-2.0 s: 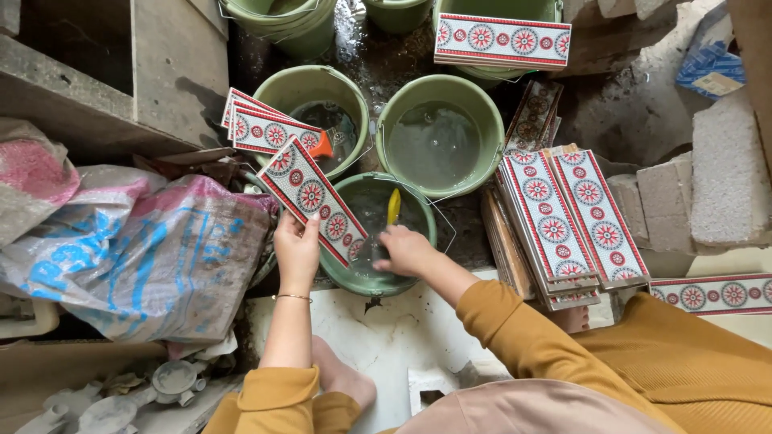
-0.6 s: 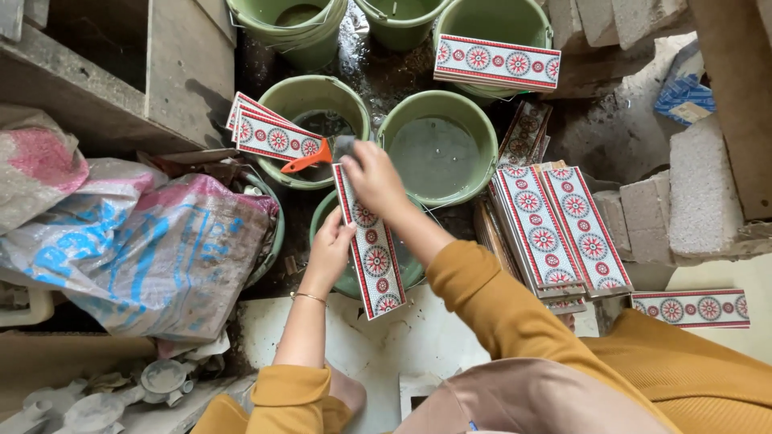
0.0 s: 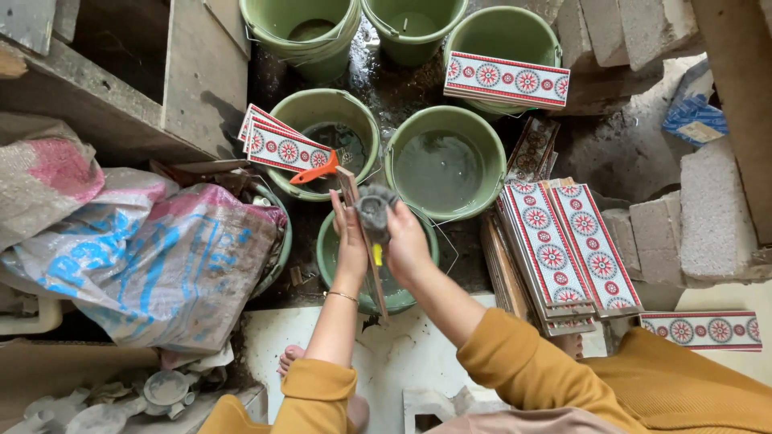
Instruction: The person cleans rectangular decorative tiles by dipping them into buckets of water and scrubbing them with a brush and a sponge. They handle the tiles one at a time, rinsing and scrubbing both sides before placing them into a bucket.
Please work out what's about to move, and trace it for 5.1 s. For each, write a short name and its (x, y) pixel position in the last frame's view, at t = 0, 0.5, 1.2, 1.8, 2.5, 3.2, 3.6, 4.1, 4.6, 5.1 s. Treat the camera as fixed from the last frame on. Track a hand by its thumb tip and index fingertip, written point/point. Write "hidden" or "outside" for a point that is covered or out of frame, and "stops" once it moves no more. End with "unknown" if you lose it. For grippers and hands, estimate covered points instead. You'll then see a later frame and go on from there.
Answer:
red and white patterned tile: (363, 241) (352, 224) (331, 223) (322, 217) (332, 214) (328, 212) (322, 220) (347, 220) (358, 220) (338, 218)
gray scrubbing sponge: (375, 210) (353, 223) (360, 258) (371, 267) (352, 249) (354, 206) (389, 257) (386, 246) (379, 212) (389, 234)
left hand: (349, 208)/(331, 187) (321, 208)/(359, 192) (293, 202)/(326, 186) (284, 199)/(313, 180) (296, 200)/(325, 180) (291, 200)/(314, 174) (281, 208)/(303, 183) (330, 193)/(287, 179) (335, 201)/(329, 187) (304, 202)/(308, 191)
right hand: (382, 195)/(373, 180) (351, 243)/(345, 221) (359, 281)/(360, 263) (377, 289)/(370, 276) (359, 274)/(346, 256) (350, 217)/(350, 196) (392, 268)/(387, 254) (369, 259)/(374, 248) (367, 217)/(389, 222) (373, 243)/(385, 234)

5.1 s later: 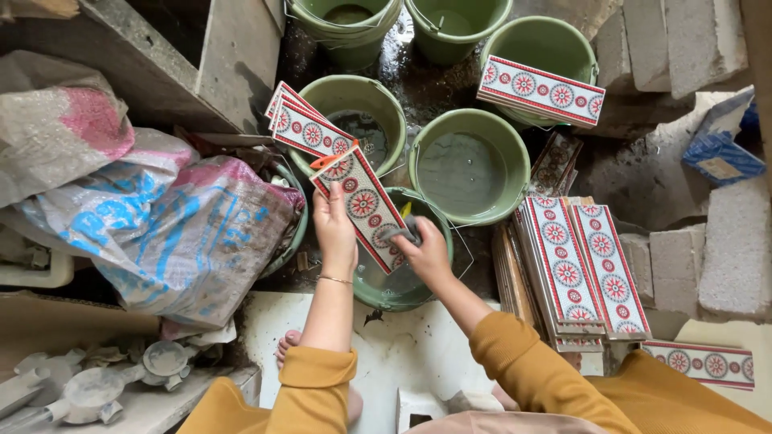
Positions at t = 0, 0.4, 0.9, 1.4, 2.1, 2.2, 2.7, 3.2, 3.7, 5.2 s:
red and white patterned tile: (363, 209) (380, 218) (387, 215) (380, 204) (378, 197) (372, 196) (367, 184) (380, 198) (349, 185) (442, 153)
gray scrubbing sponge: (409, 231) (384, 201) (390, 153) (378, 169) (388, 159) (391, 177) (359, 164) (344, 161) (403, 228) (390, 239)
left hand: (331, 188)/(335, 177) (346, 187)/(353, 179) (355, 187)/(359, 177) (379, 198)/(363, 178) (371, 187)/(356, 168) (363, 187)/(344, 169) (334, 176)/(331, 156) (346, 186)/(344, 170) (312, 175)/(312, 162) (450, 170)/(442, 172)
right hand: (392, 238)/(405, 230) (366, 206)/(388, 188) (384, 153)/(385, 156) (357, 177)/(379, 162) (396, 166)/(391, 169) (397, 186)/(397, 186) (357, 198)/(352, 165) (366, 203)/(358, 170) (406, 248)/(402, 224) (487, 149)/(486, 138)

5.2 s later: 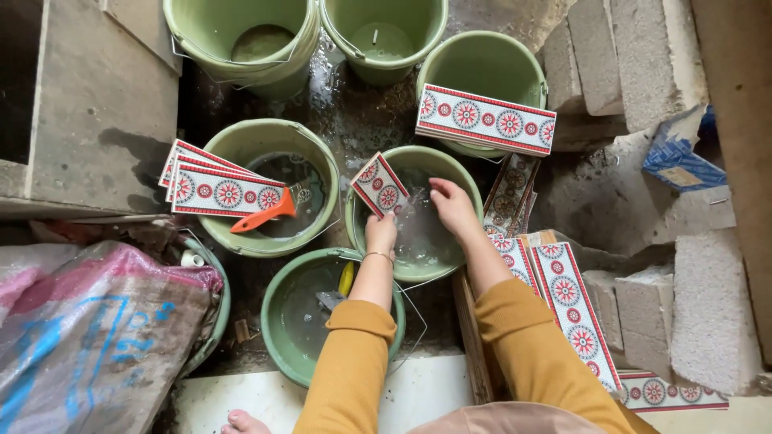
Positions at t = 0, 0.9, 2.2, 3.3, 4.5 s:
red and white patterned tile: (386, 193) (407, 194) (429, 201) (439, 225) (485, 245)
left hand: (395, 214)/(389, 213) (403, 217)/(402, 201) (410, 229)/(369, 207) (403, 256)/(400, 241) (426, 275)/(436, 254)
right hand: (432, 192)/(430, 178) (430, 213)/(435, 197) (474, 198)/(465, 177) (427, 219)/(424, 212) (502, 273)/(540, 259)

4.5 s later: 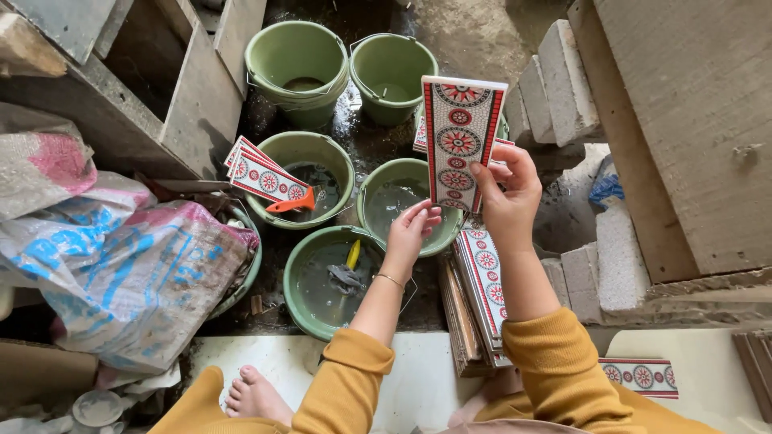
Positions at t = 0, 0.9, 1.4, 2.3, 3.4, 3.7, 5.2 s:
red and white patterned tile: (460, 145) (421, 176) (421, 190) (466, 142) (457, 136) stops
left hand: (424, 212)/(431, 200) (420, 186)/(410, 173) (424, 200)/(421, 197) (422, 212)/(421, 205) (421, 215)/(420, 208) (421, 216)/(420, 209) (256, 178)/(236, 151)
right hand: (469, 163)/(488, 151) (444, 182)/(447, 171) (435, 221)/(433, 167) (467, 161)/(458, 114) (444, 148)/(452, 107) (441, 150)/(452, 105) (356, 244)/(351, 223)

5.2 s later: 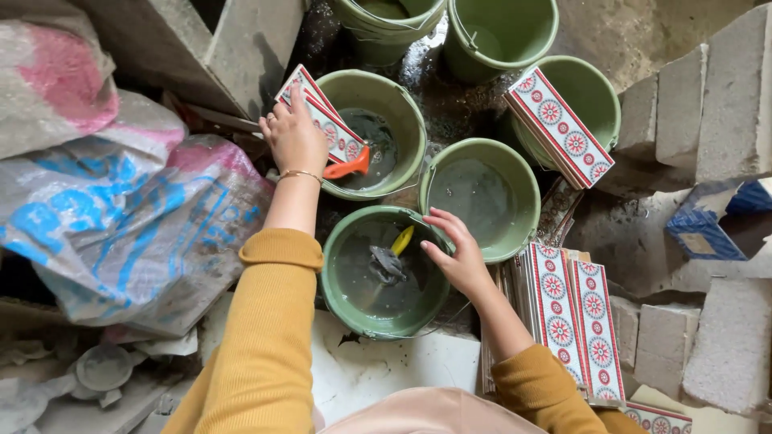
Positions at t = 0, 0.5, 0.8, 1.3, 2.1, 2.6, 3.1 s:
gray scrubbing sponge: (387, 264) (387, 264) (387, 264) (387, 264) (382, 266) (396, 258) (413, 268)
red and white patterned tile: (326, 134) (342, 138) (333, 152) (327, 146) (356, 221) (375, 258) (392, 269)
left hand: (312, 127)/(294, 88) (347, 154)/(340, 142) (343, 168)/(332, 154) (345, 160)/(328, 141) (338, 196)/(336, 169) (368, 247)/(362, 229) (375, 268)/(372, 257)
right hand: (423, 247)/(423, 220) (426, 263)/(423, 236) (439, 273)/(437, 247) (434, 265)/(432, 241) (390, 301)/(383, 275) (406, 276)/(398, 270) (409, 287)/(413, 257)

